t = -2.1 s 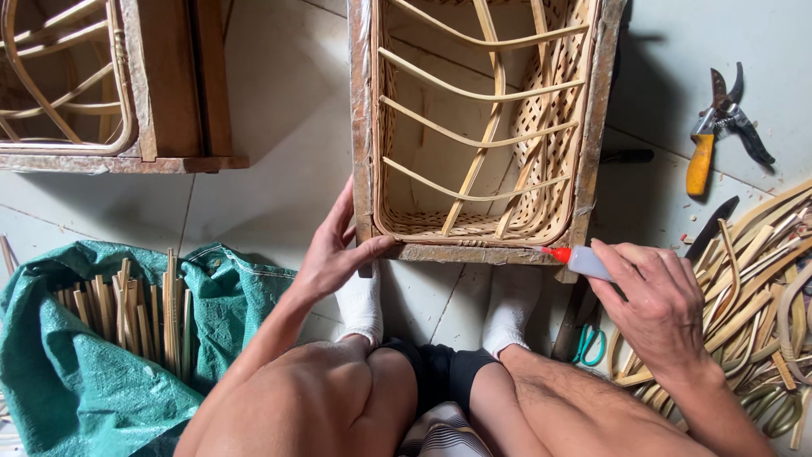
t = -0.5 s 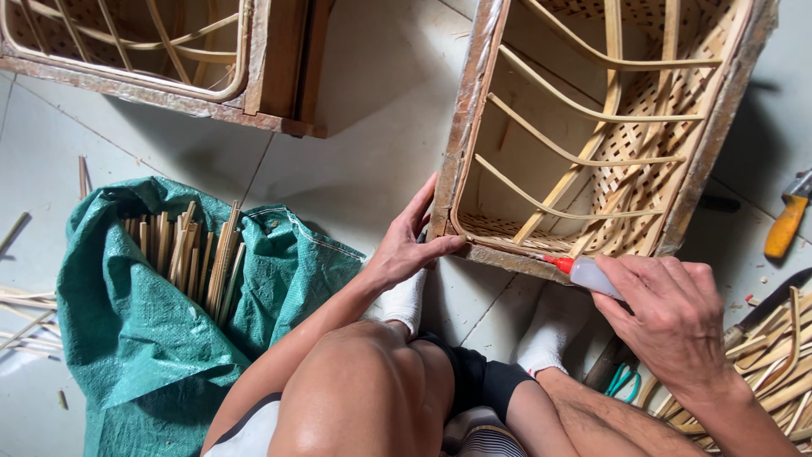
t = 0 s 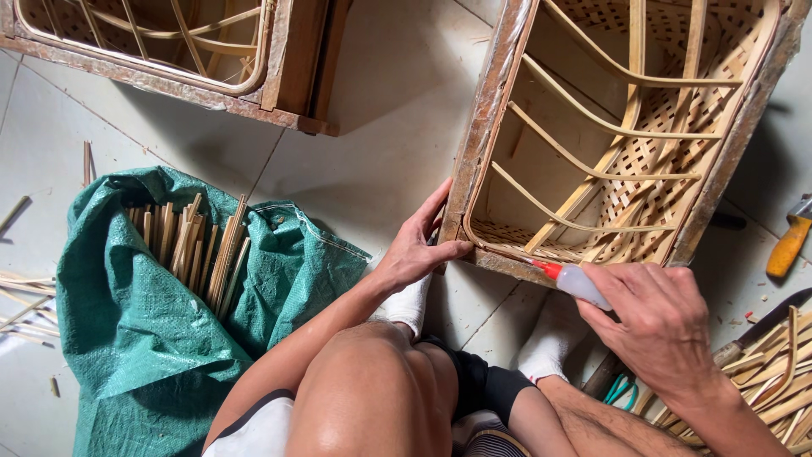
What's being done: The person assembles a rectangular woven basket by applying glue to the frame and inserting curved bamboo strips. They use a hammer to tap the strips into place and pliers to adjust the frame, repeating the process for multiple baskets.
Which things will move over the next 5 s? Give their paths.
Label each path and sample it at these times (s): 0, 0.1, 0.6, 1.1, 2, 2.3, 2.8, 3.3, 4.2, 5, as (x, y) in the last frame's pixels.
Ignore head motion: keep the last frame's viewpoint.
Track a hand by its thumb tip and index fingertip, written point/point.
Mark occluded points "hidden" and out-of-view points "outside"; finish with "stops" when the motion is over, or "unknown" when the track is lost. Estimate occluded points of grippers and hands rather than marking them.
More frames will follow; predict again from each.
small glue bottle with red nozzle: (575, 282) (569, 281) (547, 280) (567, 218) (496, 164) (526, 102) (508, 108) (537, 24) outside outside
wooden mold frame with woven bamboo basket: (619, 127) (619, 127) (616, 127) (611, 134) (616, 115) (612, 114) (610, 118) (601, 119) (603, 120) (605, 113)
left hand: (468, 248)/(452, 176) (468, 249)/(452, 177) (463, 251)/(451, 178) (453, 236)/(445, 187) stops
right hand: (586, 308)/(593, 269) (578, 305)/(583, 265) (553, 301)/(561, 264) (584, 236)/(575, 194) (521, 153)/(496, 135) (551, 87)/(522, 70) (532, 92)/(506, 78) outside outside outside

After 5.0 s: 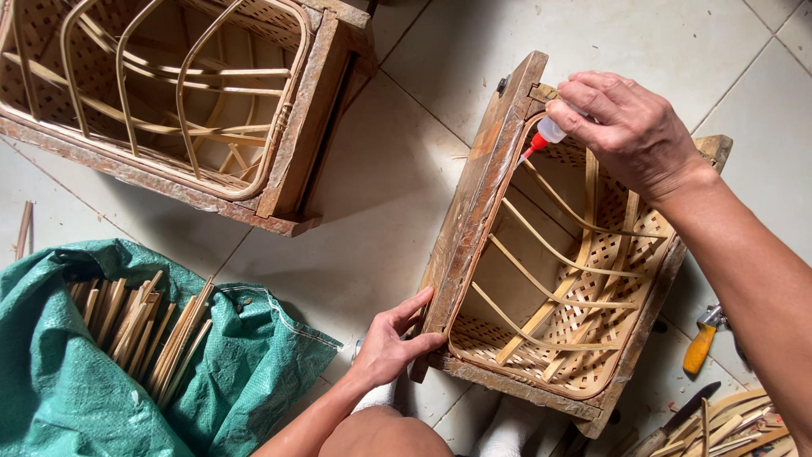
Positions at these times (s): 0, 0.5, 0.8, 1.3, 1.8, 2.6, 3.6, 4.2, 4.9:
small glue bottle with red nozzle: (549, 129) (561, 92) (616, 99) (626, 152) (641, 150) (679, 169) (677, 269) (651, 273) (634, 322)
wooden mold frame with woven bamboo basket: (568, 251) (569, 249) (565, 257) (561, 257) (563, 257) (558, 256) (546, 258) (534, 257) (541, 261)
left hand: (439, 339)/(430, 288) (437, 339)/(429, 289) (435, 340)/(428, 290) (435, 340)/(429, 290) (437, 339)/(429, 290) (435, 337)/(426, 288) (423, 337)/(417, 289) (417, 336)/(411, 290) (421, 341)/(416, 295)
right hand: (571, 111)/(553, 104) (581, 72)/(568, 68) (627, 97)/(630, 85) (630, 170)/(641, 140) (644, 171)/(656, 142) (684, 189)/(698, 162) (683, 269)/(663, 261) (661, 272)/(638, 277) (643, 323)/(621, 325)

